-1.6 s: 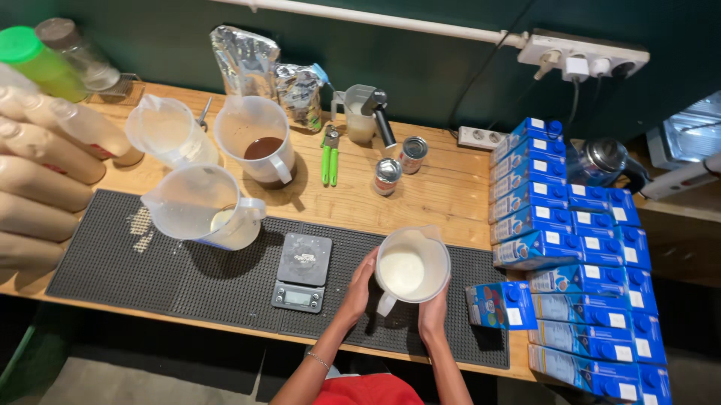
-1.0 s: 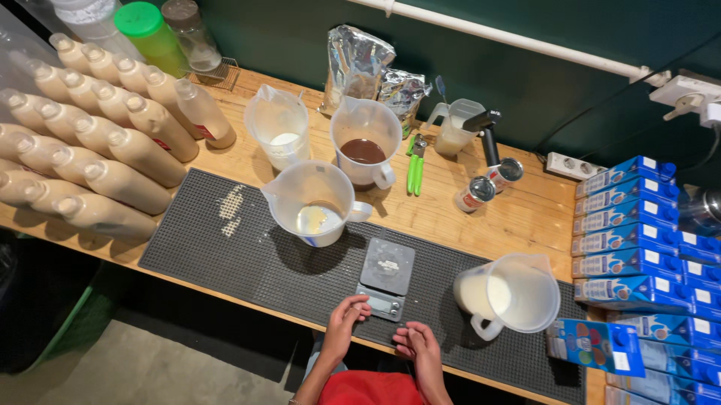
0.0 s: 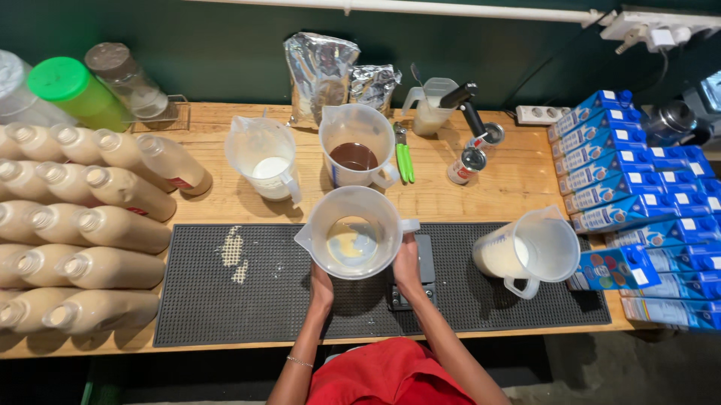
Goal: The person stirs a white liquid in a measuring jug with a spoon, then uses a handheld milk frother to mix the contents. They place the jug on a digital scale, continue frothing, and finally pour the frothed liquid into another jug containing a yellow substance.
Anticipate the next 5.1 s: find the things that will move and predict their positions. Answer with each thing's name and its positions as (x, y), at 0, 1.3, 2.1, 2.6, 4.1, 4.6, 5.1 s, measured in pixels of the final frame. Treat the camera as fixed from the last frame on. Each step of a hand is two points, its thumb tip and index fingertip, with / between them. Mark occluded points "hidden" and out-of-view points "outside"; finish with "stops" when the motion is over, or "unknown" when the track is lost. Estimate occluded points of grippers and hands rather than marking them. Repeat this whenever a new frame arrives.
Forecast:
clear measuring jug with yellow substance: (355, 234) (433, 250) stops
left hand: (320, 253)/(324, 237) (385, 262)/(387, 248) (389, 291)/(385, 273) (392, 295)/(391, 276) (396, 303)/(388, 283) (413, 314)/(411, 299) (497, 309)/(495, 285)
right hand: (393, 237)/(393, 217) (458, 263)/(452, 252) (431, 303)/(439, 292) (429, 302)/(440, 289) (445, 298)/(445, 280) (473, 302)/(465, 293) (516, 286)/(513, 282)

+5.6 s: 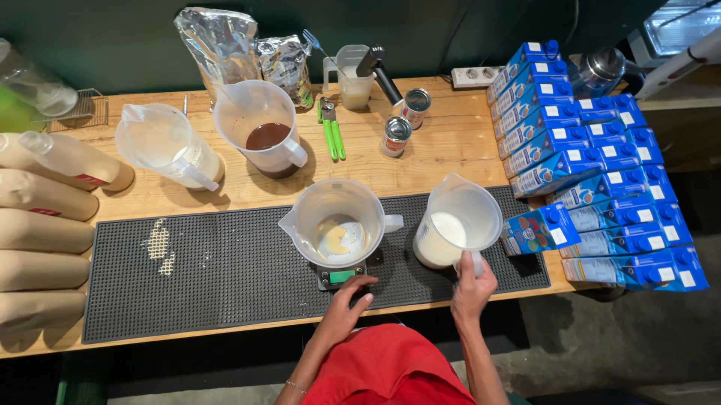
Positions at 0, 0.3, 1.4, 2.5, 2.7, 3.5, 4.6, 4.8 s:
clear measuring jug of milk: (457, 225) (452, 246) (422, 248) (422, 250) (422, 249) (424, 252) stops
left hand: (370, 295)/(378, 281) (314, 288)/(321, 279) (310, 279)/(302, 258) (311, 277)/(305, 258) (311, 277)/(304, 258) (310, 276)/(304, 258) (310, 279)/(293, 252) (310, 279)/(294, 252)
right hand: (467, 253)/(461, 270) (474, 275)/(474, 295) (436, 243)/(454, 270) (415, 243)/(436, 254) (418, 240)/(438, 253) (419, 243)/(438, 254) (416, 249)/(446, 258) (416, 248)/(445, 258)

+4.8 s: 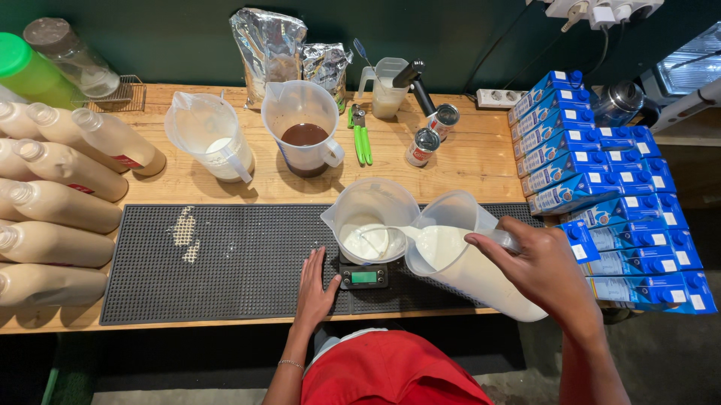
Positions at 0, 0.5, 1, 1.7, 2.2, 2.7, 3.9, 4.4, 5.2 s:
left hand: (338, 275)/(323, 248) (338, 275)/(336, 259) stops

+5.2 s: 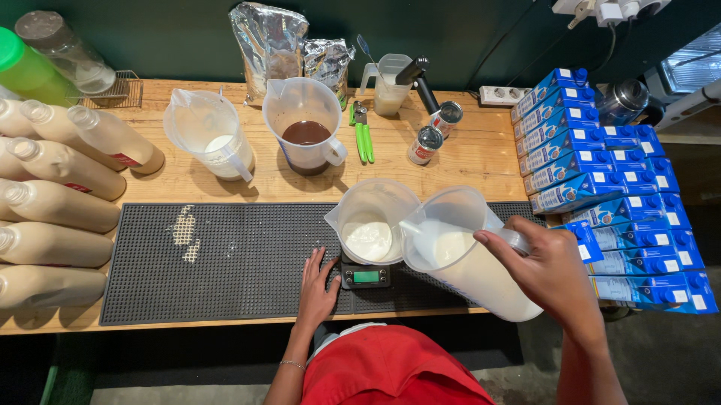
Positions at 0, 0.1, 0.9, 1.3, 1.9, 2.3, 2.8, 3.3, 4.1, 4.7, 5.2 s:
right hand: (480, 240)/(504, 254) (476, 240)/(499, 255) (481, 240)/(502, 254) (500, 237)/(525, 262) (471, 242)/(494, 254) (470, 243)/(492, 255) (489, 239)/(512, 261) (471, 239)/(489, 253) (491, 231)/(512, 250) (474, 235)/(498, 250) (465, 238)/(485, 248)

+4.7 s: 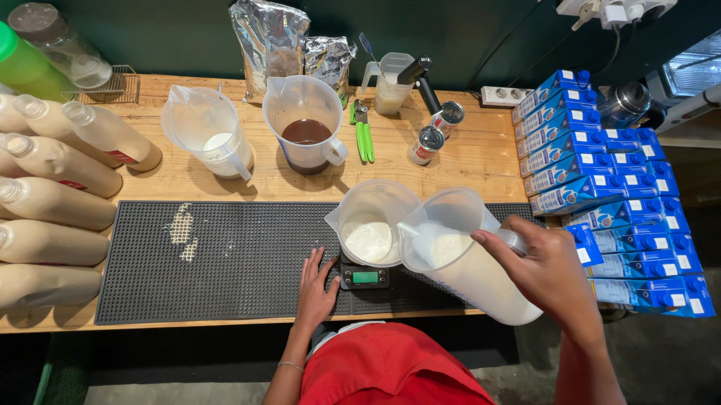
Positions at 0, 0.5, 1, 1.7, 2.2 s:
clear measuring jug of milk: (465, 252) (469, 256) (473, 246) (463, 249) (386, 270)
left hand: (337, 276)/(337, 258) (337, 276)/(337, 258) (336, 277)/(337, 259) (335, 273)/(332, 255) (274, 272)/(280, 243)
right hand: (477, 240)/(501, 255) (468, 243)/(487, 252) (519, 240)/(530, 269) (537, 258)/(543, 292) (474, 273)/(480, 303)

